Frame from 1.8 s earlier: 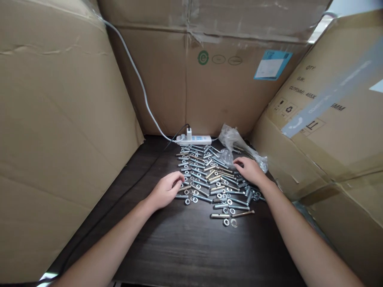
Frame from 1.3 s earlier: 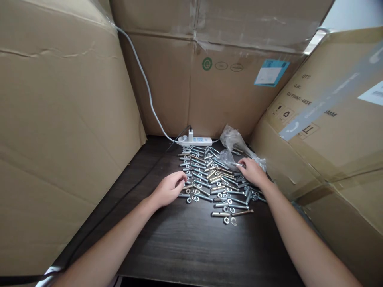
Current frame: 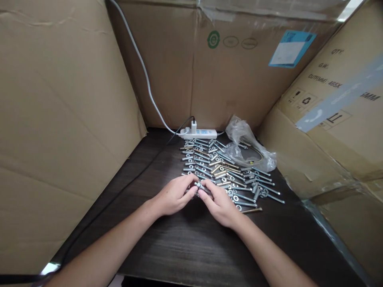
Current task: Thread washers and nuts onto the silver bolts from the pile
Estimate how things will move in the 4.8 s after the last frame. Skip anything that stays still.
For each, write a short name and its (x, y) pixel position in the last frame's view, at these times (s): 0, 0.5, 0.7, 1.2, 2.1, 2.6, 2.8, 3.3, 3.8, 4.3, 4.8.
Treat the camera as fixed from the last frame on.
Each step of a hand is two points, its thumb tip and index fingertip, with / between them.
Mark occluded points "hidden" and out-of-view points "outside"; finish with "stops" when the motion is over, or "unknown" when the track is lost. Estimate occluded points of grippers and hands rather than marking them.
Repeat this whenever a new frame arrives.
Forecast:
short silver anchor bolt: (201, 187) (217, 172) (245, 152) (204, 181) (244, 151) hidden hidden hidden hidden hidden hidden
long silver bolt: (208, 195) (208, 195) (208, 195) (208, 195) (208, 195) (208, 195) (206, 194) (212, 190) (220, 180) (223, 179) (223, 178)
silver metal sleeve: (186, 192) (186, 192) (186, 192) (186, 192) (186, 192) (186, 192) (187, 193) (189, 187) (184, 177) (192, 167) (196, 163)
left hand: (197, 188)/(199, 187) (194, 183)/(197, 180) (191, 182)/(194, 180) (197, 187)/(202, 179) (189, 180)/(194, 177) (184, 188)/(187, 190) (184, 192)/(184, 194) (186, 189)/(189, 186) (185, 175)/(186, 174) (197, 164)/(195, 160) (201, 161)/(200, 158)
right hand: (200, 192)/(197, 192) (218, 175)/(216, 174) (244, 155)/(243, 154) (209, 182)/(205, 181) (243, 152)/(242, 151) (217, 173)/(216, 173) (207, 195)/(208, 196) (211, 191)/(210, 190) (219, 182)/(216, 178) (222, 178)/(217, 174) (220, 177)/(216, 174)

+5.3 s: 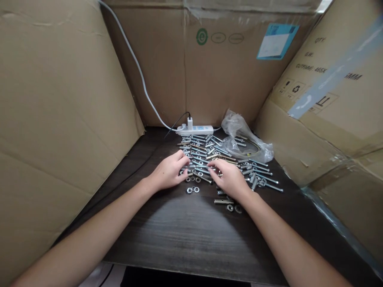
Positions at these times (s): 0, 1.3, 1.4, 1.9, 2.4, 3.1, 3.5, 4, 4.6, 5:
long silver bolt: (213, 169) (202, 168) (203, 168) (202, 173) (203, 175) (214, 173) (213, 175) (213, 174) (209, 176) (211, 173)
silver metal sleeve: (186, 167) (195, 167) (196, 167) (199, 172) (207, 173) (218, 173) stops
silver flat washer: (196, 190) (196, 190) (196, 190) (196, 190) (196, 190) (196, 190) (198, 191) (199, 184) (200, 174) (204, 169)
left hand: (187, 170)/(189, 166) (192, 170)/(193, 168) (193, 171)/(192, 170) (197, 180)/(198, 179) (197, 179)/(196, 180) (194, 195)/(194, 190) (197, 194)/(196, 191) (196, 186)/(197, 187) (197, 175)/(199, 176) (193, 173)/(202, 170)
right hand: (211, 170)/(208, 168) (208, 173)/(203, 167) (209, 173)/(204, 167) (205, 171)/(200, 176) (204, 175)/(201, 182) (208, 173)/(208, 175) (206, 175)/(207, 176) stops

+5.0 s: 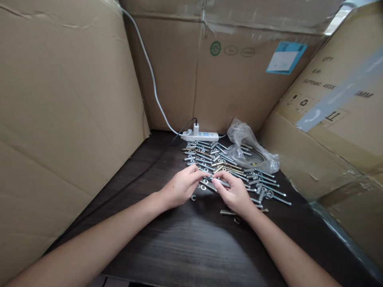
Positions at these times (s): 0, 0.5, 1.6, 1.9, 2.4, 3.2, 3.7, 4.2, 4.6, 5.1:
long silver bolt: (220, 181) (218, 184) (216, 186) (216, 185) (217, 187) (219, 185) (217, 189) stops
silver metal sleeve: (224, 183) (222, 186) (219, 188) (219, 186) (221, 188) (222, 186) (220, 190) stops
silver flat washer: (210, 176) (208, 182) (208, 184) (209, 183) (211, 183) (212, 184) hidden hidden hidden hidden
silver hex nut: (193, 198) (193, 198) (193, 198) hidden hidden (197, 194) (204, 187) stops
left hand: (201, 180)/(210, 177) (203, 182)/(207, 181) (205, 182)/(207, 182) (203, 184)/(209, 183) (208, 188)/(208, 186) (198, 196)/(194, 193) (203, 191)/(201, 189) (205, 188)/(206, 185) (205, 189)/(210, 185) (206, 188)/(203, 189)
right hand: (213, 182)/(212, 182) (211, 183)/(209, 184) (207, 189)/(205, 185) (208, 187)/(207, 184) (209, 187)/(206, 186) (210, 187)/(211, 185) (208, 189)/(208, 189) stops

